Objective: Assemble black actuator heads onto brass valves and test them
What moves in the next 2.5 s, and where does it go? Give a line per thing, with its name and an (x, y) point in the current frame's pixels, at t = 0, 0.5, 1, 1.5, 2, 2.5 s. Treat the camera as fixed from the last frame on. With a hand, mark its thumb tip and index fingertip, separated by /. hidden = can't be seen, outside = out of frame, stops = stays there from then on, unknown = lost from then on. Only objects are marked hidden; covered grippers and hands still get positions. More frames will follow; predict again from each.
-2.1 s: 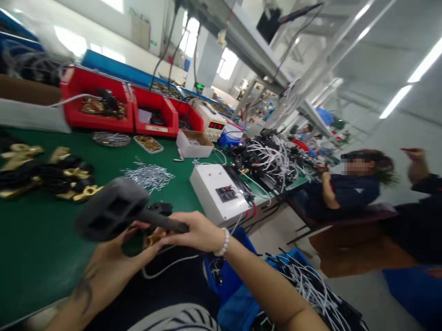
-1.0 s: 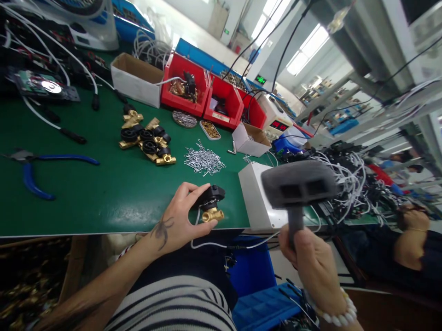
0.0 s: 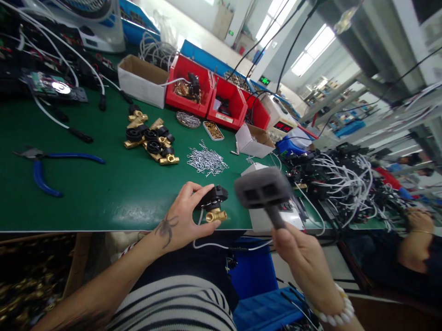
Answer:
dark gray mallet: (267, 197) (273, 198) (242, 202) (293, 195) (231, 205) (274, 192)
right hand: (273, 226)/(275, 248) (274, 228)/(272, 248) (258, 228)/(267, 249) (275, 226)/(270, 244) (250, 231)/(261, 249) (268, 225)/(269, 243)

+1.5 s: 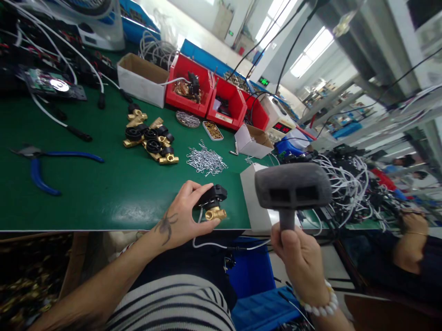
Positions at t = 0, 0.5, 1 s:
dark gray mallet: (290, 196) (229, 205) (272, 193)
right hand: (273, 226)/(268, 244) (248, 231)/(259, 249) (266, 225)/(266, 243)

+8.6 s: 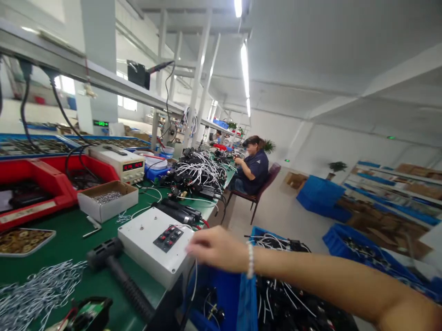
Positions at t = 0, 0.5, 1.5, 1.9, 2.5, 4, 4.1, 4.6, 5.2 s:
right hand: (182, 256)/(188, 265) (117, 181)/(118, 181) (125, 218)/(140, 227) (127, 227)/(136, 225) outside/(43, 315) (59, 323)/(39, 316) (70, 304)/(28, 326) (33, 325)/outside unknown

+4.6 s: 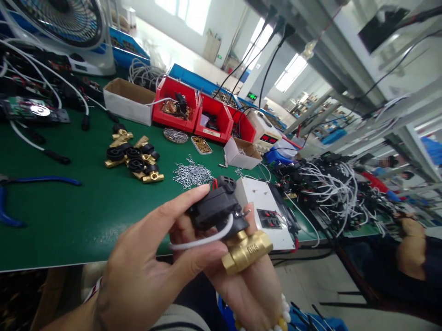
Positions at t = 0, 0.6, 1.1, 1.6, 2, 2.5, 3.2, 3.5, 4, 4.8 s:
black actuator with brass valve and white cable: (222, 219) (209, 231) (214, 233) (243, 226) (238, 226) (214, 214) (219, 202) (224, 203) (214, 205) (227, 211)
left hand: (216, 239)/(204, 185) (194, 200)/(194, 207) (197, 222)/(203, 214) (204, 226)/(207, 197) (204, 222)/(208, 191) (190, 196)/(202, 181) (207, 218)/(194, 170) (220, 234)/(205, 182) (211, 213)/(210, 184) (185, 201)/(254, 230)
right hand: (247, 199)/(211, 199) (233, 213)/(178, 276) (231, 216)/(175, 248) (288, 229)/(246, 201) (270, 245)/(257, 195) (227, 252)/(246, 179) (238, 241)/(246, 208) (251, 257)/(257, 207) (257, 238)/(268, 181) (258, 232)/(280, 207)

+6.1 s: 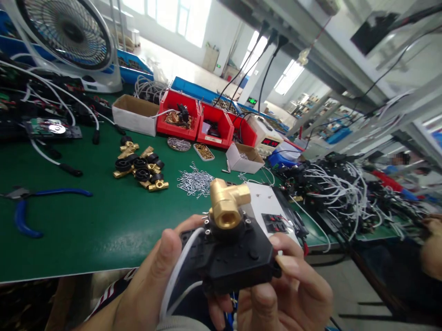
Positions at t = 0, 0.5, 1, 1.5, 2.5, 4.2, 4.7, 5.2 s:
black actuator with brass valve and white cable: (233, 244) (233, 232) (221, 219) (220, 224) (208, 217) (220, 225) (189, 163) (185, 146)
left hand: (169, 224)/(222, 223) (198, 221)/(233, 221) (212, 230)/(204, 192) (209, 231)/(206, 190) (199, 205)/(202, 188) (225, 249)/(214, 192) (139, 150)/(211, 165) unknown
right hand: (260, 279)/(291, 263) (271, 287)/(284, 254) (225, 273)/(242, 234) (214, 281)/(236, 259) (204, 261)/(218, 243) (253, 186)/(254, 187) unknown

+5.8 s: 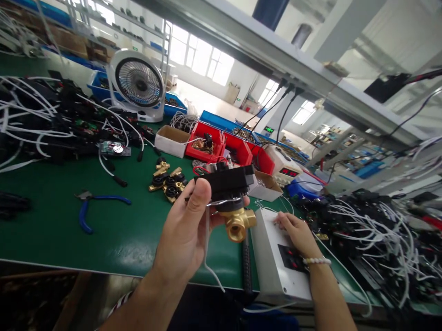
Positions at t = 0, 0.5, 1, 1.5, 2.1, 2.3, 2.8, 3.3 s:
black actuator with brass valve and white cable: (228, 193) (226, 194) (225, 192) (222, 190) (227, 196) (220, 192) (220, 193) (203, 201)
left hand: (209, 175)/(224, 173) (203, 173)/(214, 166) (203, 175)/(216, 167) (198, 177)/(230, 179) (197, 178)/(227, 182) (191, 178)/(222, 178) (192, 182)/(226, 182) (222, 195)/(236, 184)

